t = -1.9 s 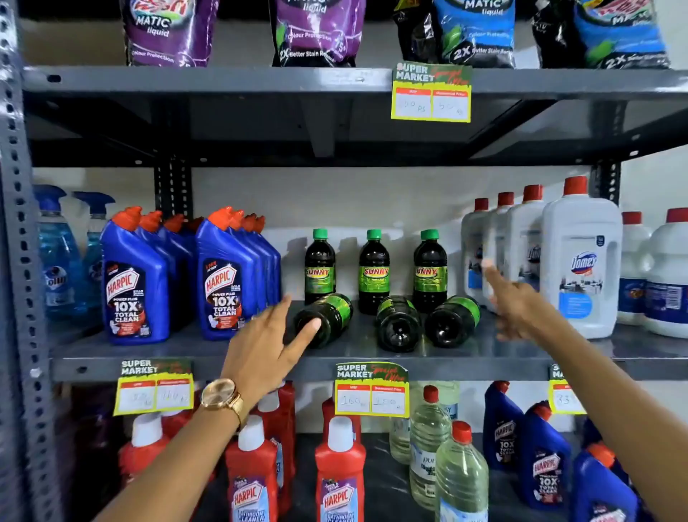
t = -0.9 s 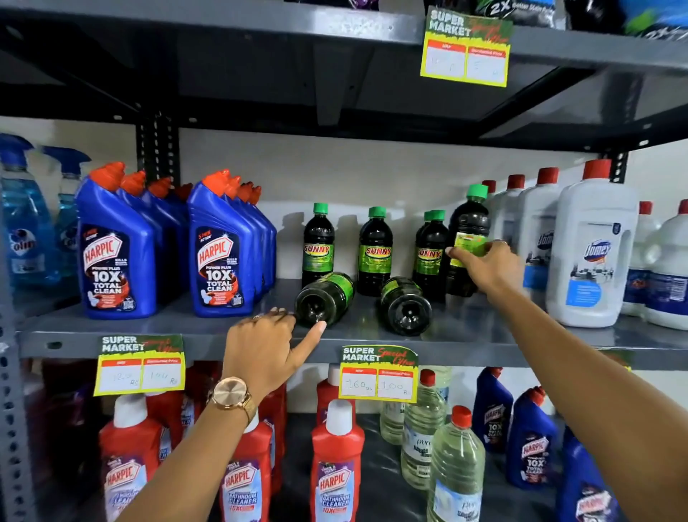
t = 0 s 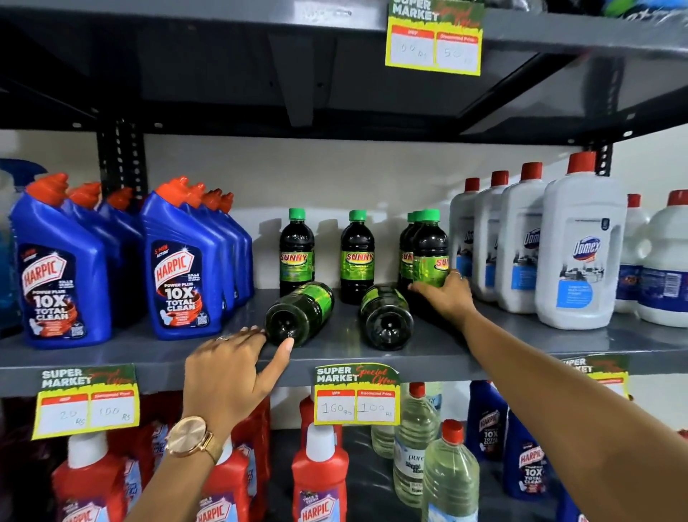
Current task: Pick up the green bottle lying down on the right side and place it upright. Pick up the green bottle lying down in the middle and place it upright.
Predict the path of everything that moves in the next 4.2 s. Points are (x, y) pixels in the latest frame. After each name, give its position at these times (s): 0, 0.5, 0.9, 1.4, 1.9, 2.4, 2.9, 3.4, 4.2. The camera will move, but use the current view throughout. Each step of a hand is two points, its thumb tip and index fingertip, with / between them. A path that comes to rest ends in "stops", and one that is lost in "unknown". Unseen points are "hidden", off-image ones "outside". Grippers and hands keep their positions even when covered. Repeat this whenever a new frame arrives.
dark Sunny bottle with green cap: (386, 316) (386, 316) (386, 316) (386, 319) (368, 266) (364, 264) stops
right hand: (409, 286)/(430, 282) (414, 293)/(436, 287) (416, 287)/(454, 280) (359, 295)/(392, 316) (345, 268)/(387, 263) (352, 279)/(371, 274) (343, 287)/(374, 276) (337, 290)/(379, 275) (328, 231)/(352, 275)

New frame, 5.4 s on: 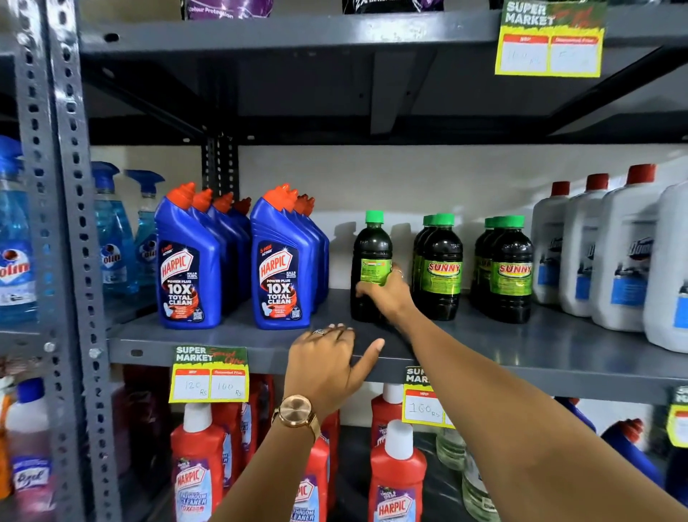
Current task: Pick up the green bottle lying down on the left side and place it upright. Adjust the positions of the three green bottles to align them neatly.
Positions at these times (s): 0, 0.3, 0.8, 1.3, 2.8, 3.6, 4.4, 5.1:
left hand: (377, 336)/(346, 349) (377, 338)/(346, 350) (374, 340)/(346, 350) (375, 339)/(346, 351) (390, 310)/(369, 295) (392, 310)/(367, 294) (390, 311)/(365, 296) (419, 330)/(365, 286)
right hand: (353, 290)/(379, 273) (350, 288)/(383, 278) (358, 295)/(387, 283) (361, 298)/(385, 287) (423, 309)/(453, 289) (427, 314)/(451, 296) (427, 310)/(453, 296) (452, 308)/(477, 314)

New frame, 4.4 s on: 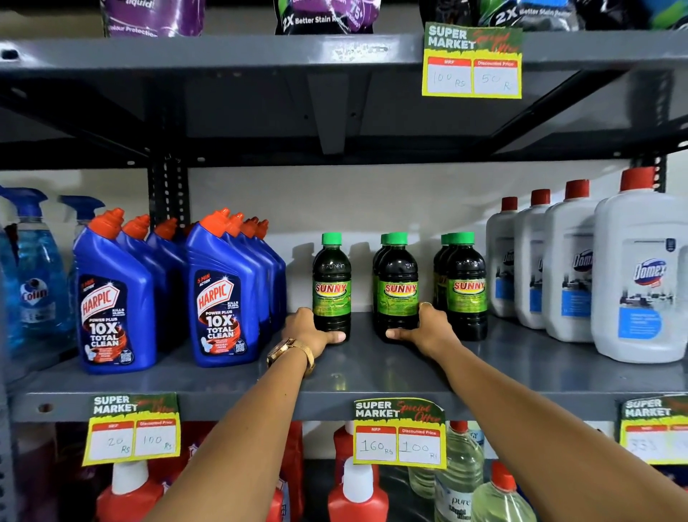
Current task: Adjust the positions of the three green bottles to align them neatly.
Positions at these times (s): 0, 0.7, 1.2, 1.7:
left hand: (346, 336)/(321, 321) (374, 356)/(318, 311) (422, 339)/(381, 315) (415, 336)/(382, 317)
right hand: (384, 333)/(411, 316) (408, 330)/(434, 334) (446, 329)/(474, 316) (452, 331)/(474, 315)

